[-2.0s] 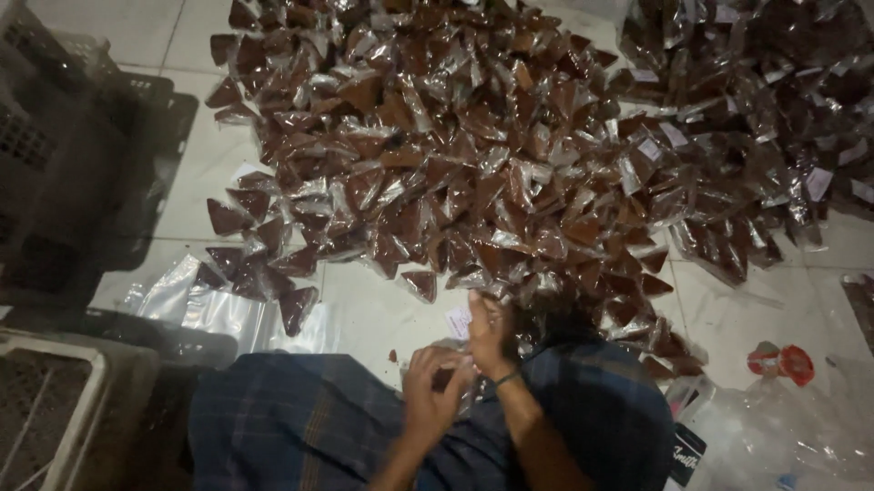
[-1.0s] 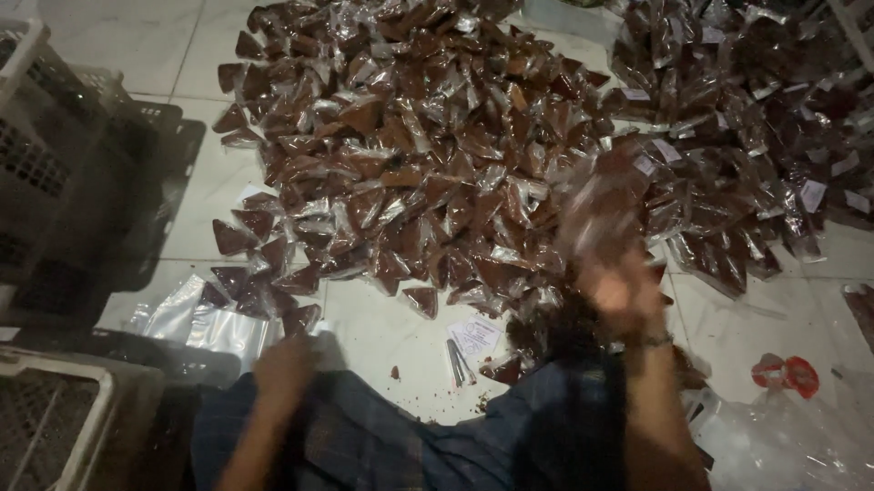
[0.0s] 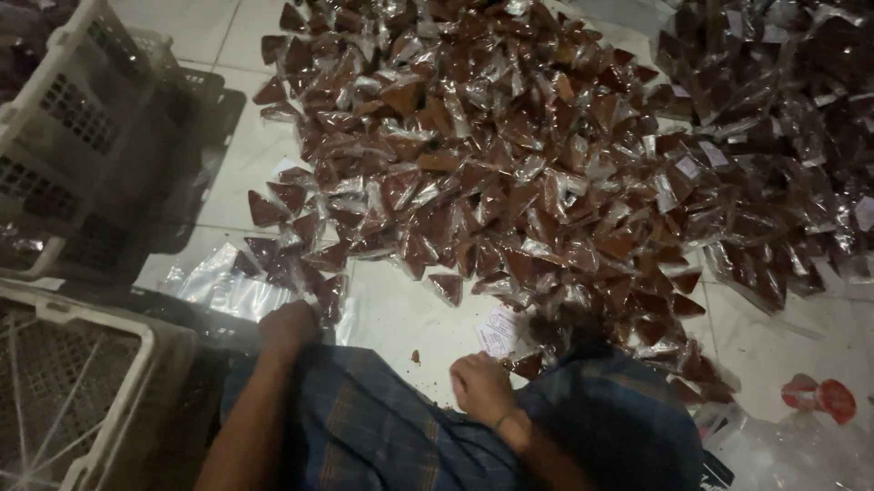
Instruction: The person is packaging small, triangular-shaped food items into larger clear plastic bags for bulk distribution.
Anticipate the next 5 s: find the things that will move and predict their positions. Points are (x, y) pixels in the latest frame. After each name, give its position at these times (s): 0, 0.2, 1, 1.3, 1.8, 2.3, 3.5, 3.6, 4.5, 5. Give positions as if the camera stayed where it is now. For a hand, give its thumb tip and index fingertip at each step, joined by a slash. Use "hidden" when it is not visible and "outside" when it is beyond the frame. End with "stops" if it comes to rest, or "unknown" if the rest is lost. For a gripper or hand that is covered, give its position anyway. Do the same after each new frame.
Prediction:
clear plastic packing bag: (332, 316) (334, 314) (442, 366) (441, 345) (416, 318) (409, 326) (398, 315) (397, 309) (404, 315) (407, 319)
wrapped brown triangular snack: (445, 286) (445, 286) (445, 286) (445, 286) (445, 286) (445, 286) (451, 301) (447, 299) (440, 310) (436, 316)
left hand: (313, 329)/(306, 328) (314, 330)/(306, 325) (414, 349)/(408, 352) (432, 343)/(435, 340) (382, 284)/(372, 250) (433, 373)/(427, 366) (425, 354)/(433, 316) (425, 349)/(427, 328) (440, 359)/(449, 334) (429, 352)/(432, 349)
right hand: (458, 377)/(457, 379) (446, 376)/(449, 377) (495, 337)/(490, 333) (502, 355)/(514, 297) (459, 349)/(457, 348) (448, 338)/(450, 325) (446, 311)/(449, 295) (444, 315)/(441, 295) (449, 349)/(459, 337) (442, 338)/(444, 320)

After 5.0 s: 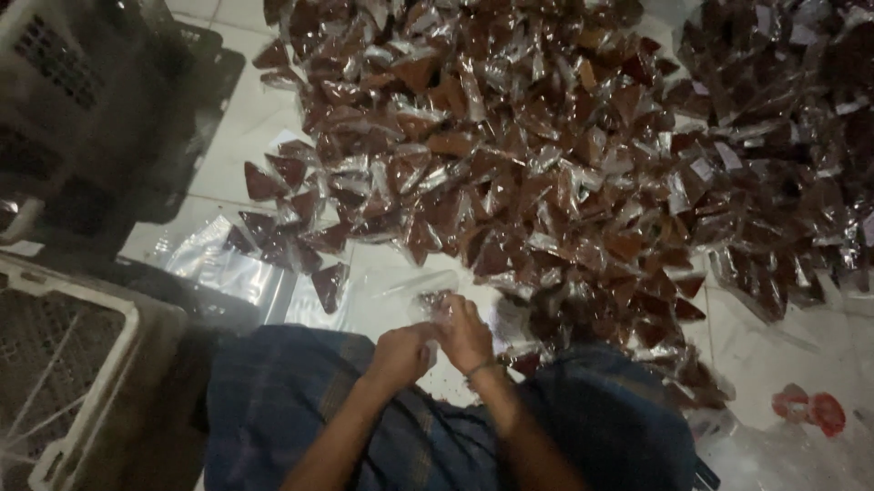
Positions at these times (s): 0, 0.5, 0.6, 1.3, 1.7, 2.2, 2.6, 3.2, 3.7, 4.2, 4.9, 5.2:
clear plastic packing bag: (407, 307) (422, 309) (422, 309) (422, 309) (427, 314) (423, 318) (425, 312) (420, 314) (415, 303) (423, 297) (411, 293) (411, 293)
wrapped brown triangular snack: (436, 304) (433, 307) (433, 307) (433, 307) (435, 306) (432, 312) (443, 320) (419, 298) (412, 291) stops
wrapped brown triangular snack: (329, 285) (305, 273) (309, 274) (451, 360) (480, 382) (447, 350) (436, 340) (419, 324) (413, 306) stops
wrapped brown triangular snack: hidden (413, 232) (413, 248) (458, 355) (486, 371) hidden hidden hidden hidden hidden hidden hidden
wrapped brown triangular snack: hidden hidden hidden hidden hidden hidden hidden (495, 263) (494, 261) (502, 260) (406, 315) (419, 318)
wrapped brown triangular snack: hidden hidden hidden hidden hidden hidden hidden hidden hidden hidden (467, 206) (440, 315)
left hand: (428, 342)/(431, 339) (337, 284)/(320, 270) (329, 272)/(308, 265) (437, 342)/(451, 344) (448, 353)/(406, 315) (433, 364)/(402, 323) (442, 350)/(435, 296) (459, 359)/(453, 352) (447, 331)/(431, 318) (455, 339)/(436, 301) (383, 309)/(415, 272) (401, 298)/(411, 270)
right hand: (441, 328)/(444, 309) (408, 249)/(403, 235) (418, 249)/(421, 231) (450, 377)/(466, 335) (486, 405)/(490, 377) (446, 367)/(442, 346) (443, 339)/(440, 336) (451, 322)/(440, 308) (485, 269)/(497, 263) (483, 271)/(499, 264) (448, 223)/(458, 210) (433, 318)/(446, 288)

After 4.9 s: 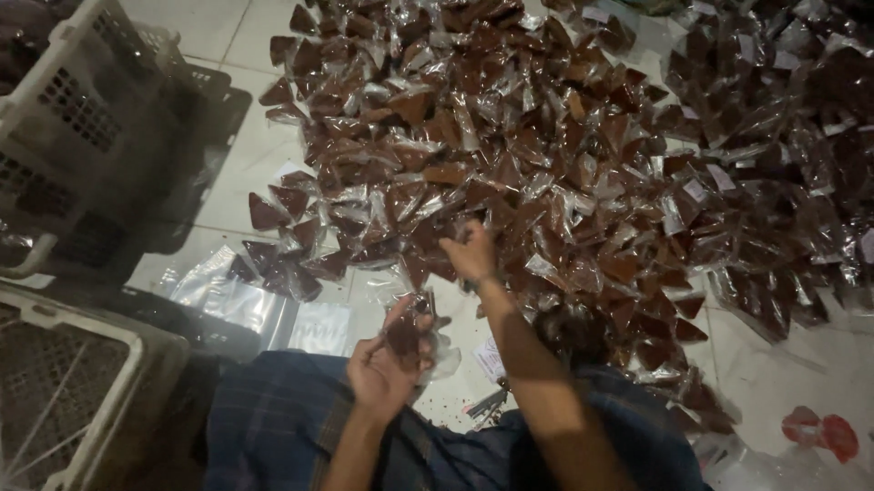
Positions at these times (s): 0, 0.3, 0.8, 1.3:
clear plastic packing bag: (406, 311) (406, 311) (406, 311) (417, 330)
wrapped brown triangular snack: (403, 337) (415, 339) (450, 361) (494, 365)
wrapped brown triangular snack: (464, 229) (437, 337) (459, 361) (507, 359)
left hand: (380, 331)/(412, 295) (398, 320)/(409, 293) (452, 352)/(438, 323) (450, 380)/(428, 348)
right hand: (446, 246)/(455, 233) (430, 339)/(442, 310) (444, 380)/(463, 332) (494, 394)/(501, 368)

